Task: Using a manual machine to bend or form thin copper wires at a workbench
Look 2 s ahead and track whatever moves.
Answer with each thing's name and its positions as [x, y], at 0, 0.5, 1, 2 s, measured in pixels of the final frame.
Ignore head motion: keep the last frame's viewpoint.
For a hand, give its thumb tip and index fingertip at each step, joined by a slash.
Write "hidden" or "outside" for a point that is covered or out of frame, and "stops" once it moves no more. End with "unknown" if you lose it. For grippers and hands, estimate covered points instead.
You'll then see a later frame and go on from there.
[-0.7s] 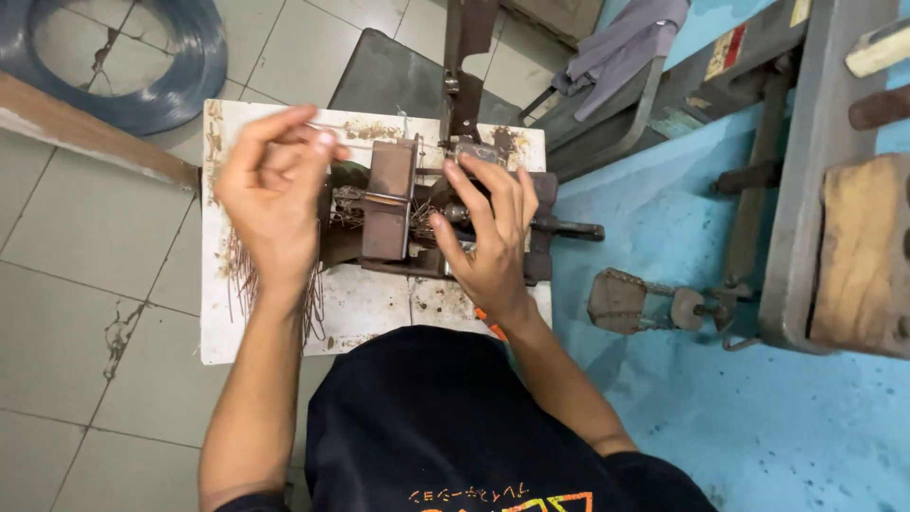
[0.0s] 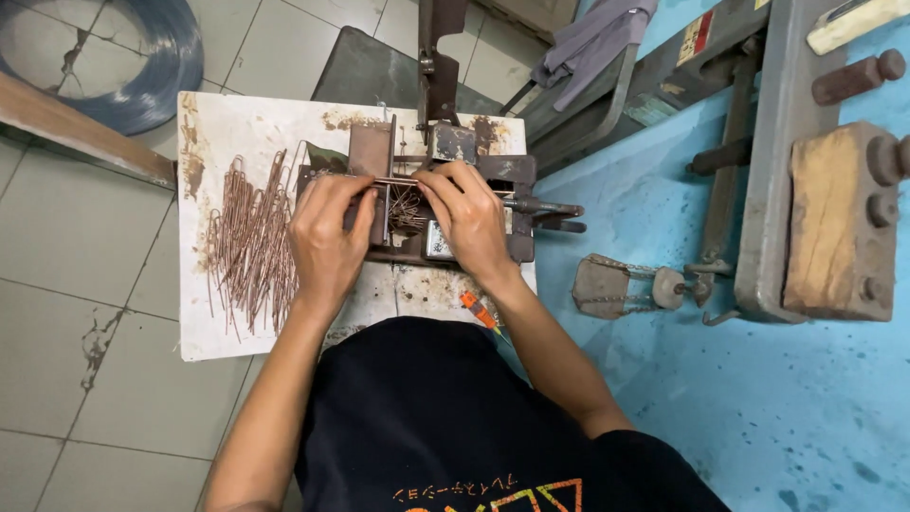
thin copper wire piece: [395, 182] [372, 182] [366, 182] [390, 188]
left hand: [368, 190]/[371, 182] [347, 210]/[370, 185] [326, 233]/[342, 209] [372, 220]/[399, 190]
right hand: [420, 185]/[413, 180] [412, 195]/[406, 184] [397, 190]/[399, 184] [457, 212]/[454, 197]

